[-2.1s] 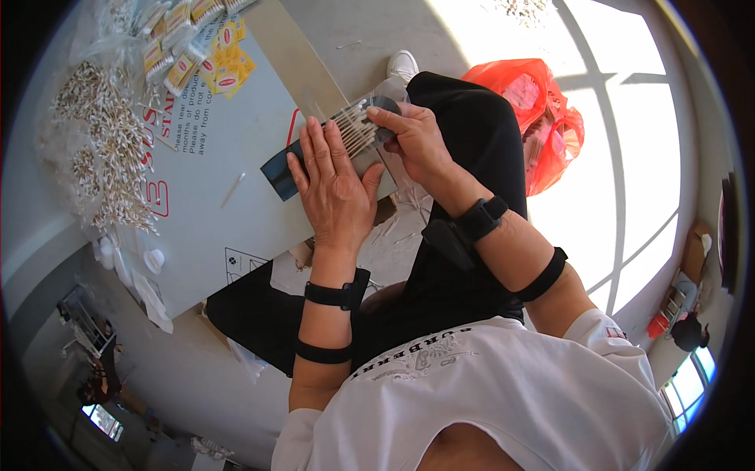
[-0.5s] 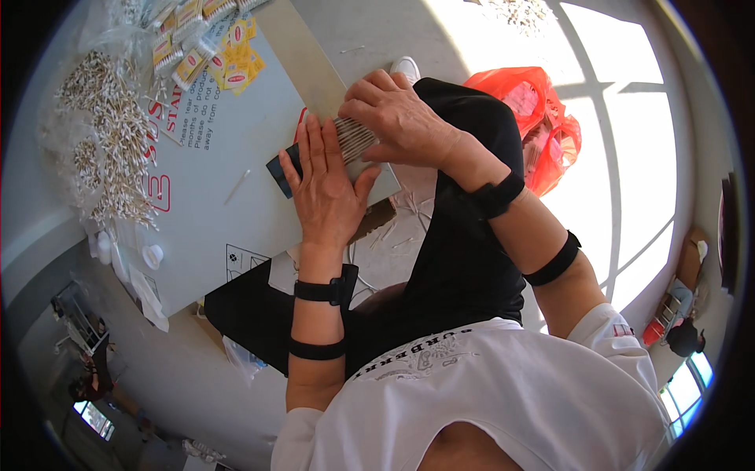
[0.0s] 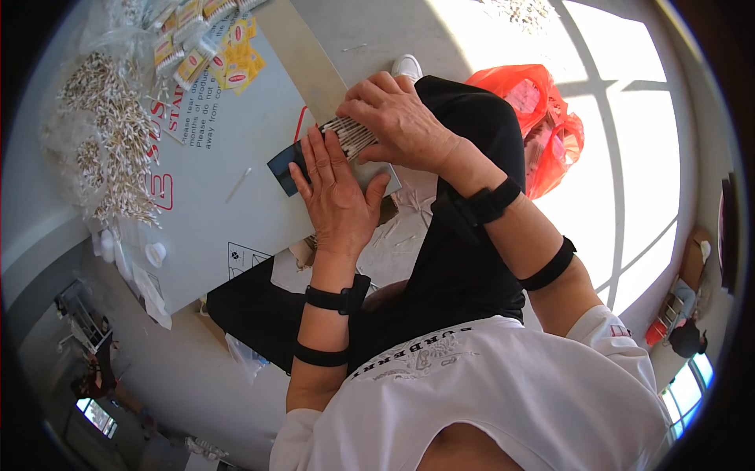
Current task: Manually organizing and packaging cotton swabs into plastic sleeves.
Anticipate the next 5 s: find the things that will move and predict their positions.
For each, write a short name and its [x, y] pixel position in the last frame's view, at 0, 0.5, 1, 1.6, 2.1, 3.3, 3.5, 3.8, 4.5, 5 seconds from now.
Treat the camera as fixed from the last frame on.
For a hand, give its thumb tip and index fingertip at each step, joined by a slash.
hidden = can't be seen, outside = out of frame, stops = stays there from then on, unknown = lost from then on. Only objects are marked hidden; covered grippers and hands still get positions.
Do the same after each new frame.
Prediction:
clear plastic sleeve: [361, 133] [379, 118] stops
row of cotton swabs: [349, 137] [359, 130] [360, 130] [362, 126] [357, 128] [364, 123] stops
left hand: [385, 173]/[326, 133] [372, 164]/[310, 131] [389, 171]/[329, 126] unknown
right hand: [366, 154]/[342, 113] [393, 88]/[380, 109] [382, 107]/[379, 119] [378, 139]/[375, 133] [375, 134]/[379, 138] [385, 129]/[386, 139] [381, 131]/[382, 140] [380, 118]/[385, 129] [369, 108]/[368, 113] [376, 103]/[369, 105]

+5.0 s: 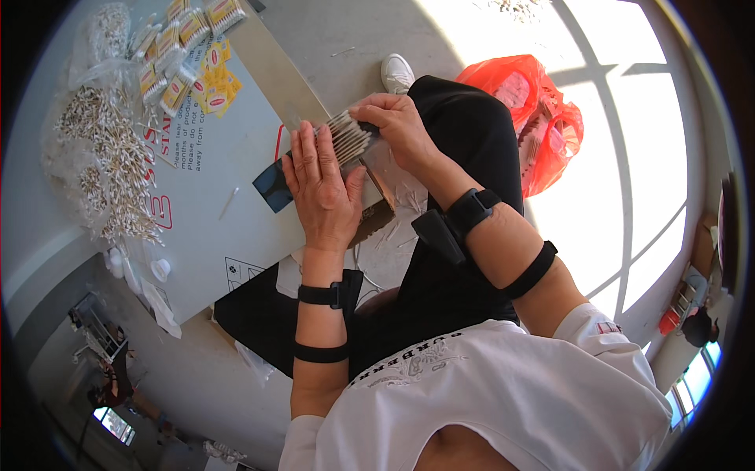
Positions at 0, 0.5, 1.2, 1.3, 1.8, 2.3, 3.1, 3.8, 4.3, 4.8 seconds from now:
clear plastic sleeve: [360, 130] [360, 130] [353, 133] [352, 132] [355, 132] [358, 131] [358, 128] [351, 136] [350, 136] [342, 142]
row of cotton swabs: [344, 138] [348, 137] [335, 144] [335, 144] [336, 142] [338, 143] [341, 139] [335, 145] [335, 145] [331, 151]
left hand: [359, 164]/[324, 126] [337, 138]/[333, 130] [300, 162]/[297, 154] [305, 164]/[300, 151] [349, 158]/[285, 133] [349, 181]/[283, 157] [373, 175]/[320, 135] [282, 156]/[259, 131] [356, 172]/[285, 138] [361, 172]/[295, 144]
right hand: [355, 112]/[348, 115] [356, 113]/[350, 116] [352, 121]/[351, 120] [350, 122]/[349, 121] [345, 108]/[345, 117] [368, 118]/[367, 131] [350, 129]/[358, 137] [343, 105]/[341, 120] [361, 154]/[340, 101] [353, 161]/[323, 129]

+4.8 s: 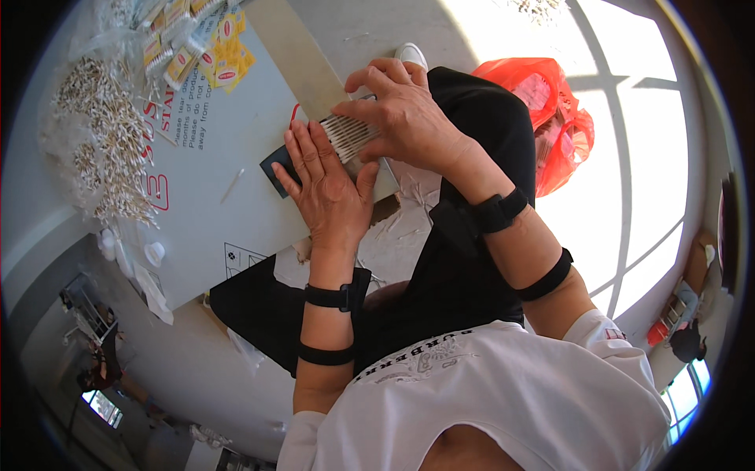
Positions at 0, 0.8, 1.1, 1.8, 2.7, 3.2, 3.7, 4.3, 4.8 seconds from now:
clear plastic sleeve: [360, 127] [390, 113] [384, 112] [376, 118] stops
row of cotton swabs: [347, 135] [369, 121] [368, 123] [356, 129] [353, 129] [358, 127] stops
left hand: [376, 161]/[309, 126] [402, 160]/[351, 102] [400, 159]/[351, 103] [372, 166]/[303, 129] [376, 156]/[309, 122] unknown
right hand: [370, 148]/[341, 112] [409, 86]/[390, 95] [380, 120]/[378, 119] [384, 88]/[378, 104] [369, 88]/[373, 102] [371, 103]/[366, 110] [374, 121]/[380, 130] [363, 92]/[364, 104] [364, 92]/[362, 110]

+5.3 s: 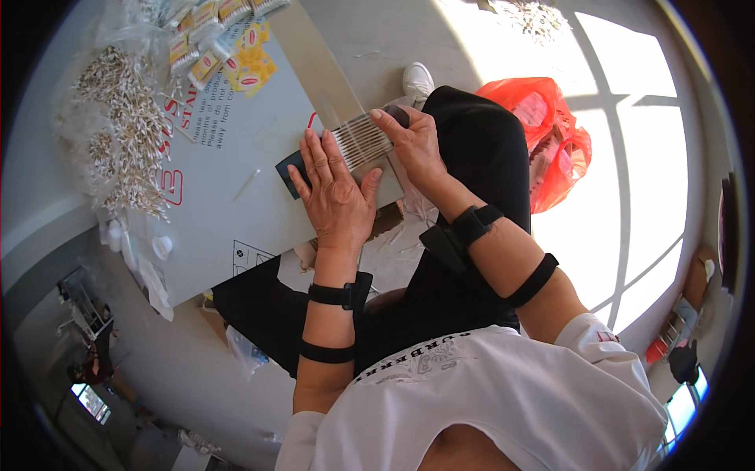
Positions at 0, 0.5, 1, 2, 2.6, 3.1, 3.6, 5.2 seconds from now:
yellow paper label: hidden [244, 92] [249, 87] [342, 154] [353, 148] [362, 143] stops
left hand: [378, 168]/[324, 133] [252, 93]/[235, 88] [254, 92]/[241, 96] [326, 148]/[327, 152] [330, 139]/[329, 143] [343, 135]/[335, 132] [401, 178]/[353, 127] [283, 188]/[258, 171]
right hand: [374, 111]/[376, 130] [406, 97]/[393, 124] [393, 104]/[385, 121] unknown

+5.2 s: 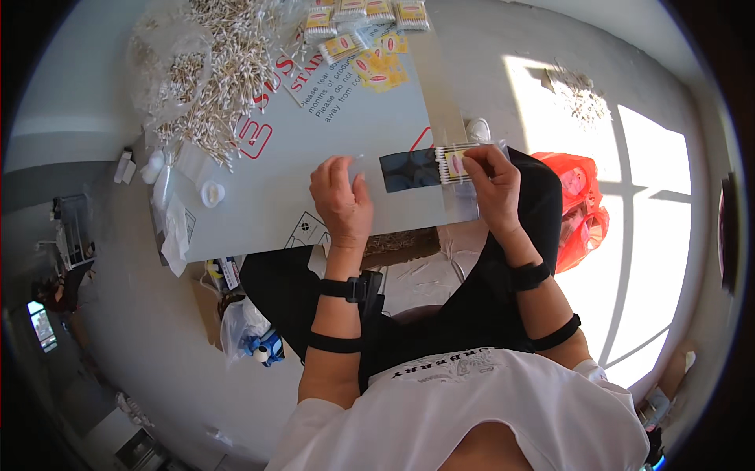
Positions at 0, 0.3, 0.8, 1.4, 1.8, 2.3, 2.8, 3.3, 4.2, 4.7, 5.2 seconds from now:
single cotton swab: [356, 159] [339, 165] [342, 184] [346, 206] [348, 220] [348, 220] hidden hidden hidden hidden hidden
small bunch of loose cotton swabs: hidden hidden hidden [233, 99] [284, 117] [295, 129] [324, 140] [340, 166] [338, 180] [346, 184] [344, 184]
left hand: [366, 181]/[354, 157] [299, 175]/[294, 164] [319, 125]/[319, 120] [257, 101]/[237, 92] [299, 134]/[288, 126] [304, 153]/[283, 139] [327, 170]/[324, 168] [330, 182]/[322, 170] [343, 197]/[322, 169] stops
right hand: [462, 162]/[466, 152] [366, 168]/[360, 155] [376, 232]/[372, 224] [371, 245]/[377, 245] [348, 182]/[354, 173] [318, 172]/[324, 156] [341, 147]/[345, 134] [350, 147]/[346, 141] [358, 169]/[353, 162] [365, 191]/[358, 177] [361, 188]/[359, 172]

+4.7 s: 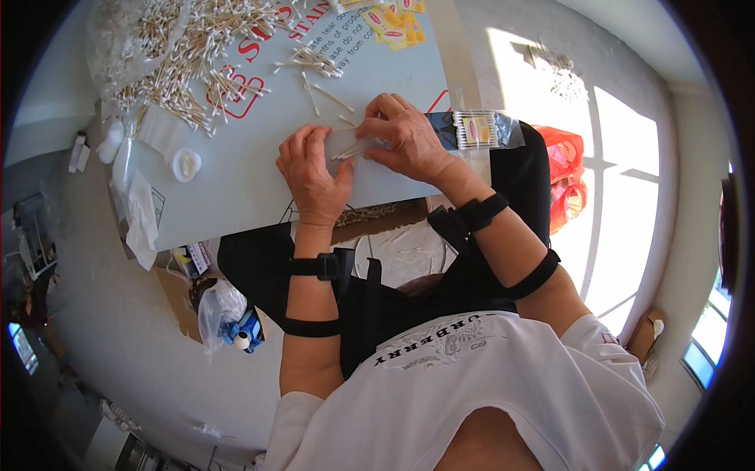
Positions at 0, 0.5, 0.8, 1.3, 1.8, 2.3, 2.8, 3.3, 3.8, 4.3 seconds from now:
small bunch of loose cotton swabs: [352, 146] [349, 145] [354, 148] [350, 143] [361, 140] [364, 138] [366, 135] [365, 133] [353, 131] [366, 130]
left hand: [346, 160]/[330, 128] [347, 160]/[330, 129] [355, 158]/[351, 141] [354, 148]/[331, 115] [367, 149]/[341, 109] unknown
right hand: [372, 154]/[366, 138] [367, 150]/[367, 133] [359, 140]/[363, 129] [352, 112]/[354, 109] [326, 64]/[336, 60] [365, 92]/[375, 89] [355, 110]/[360, 103] [356, 90]/[362, 88] [372, 134]/[374, 125] [386, 114]/[384, 96]

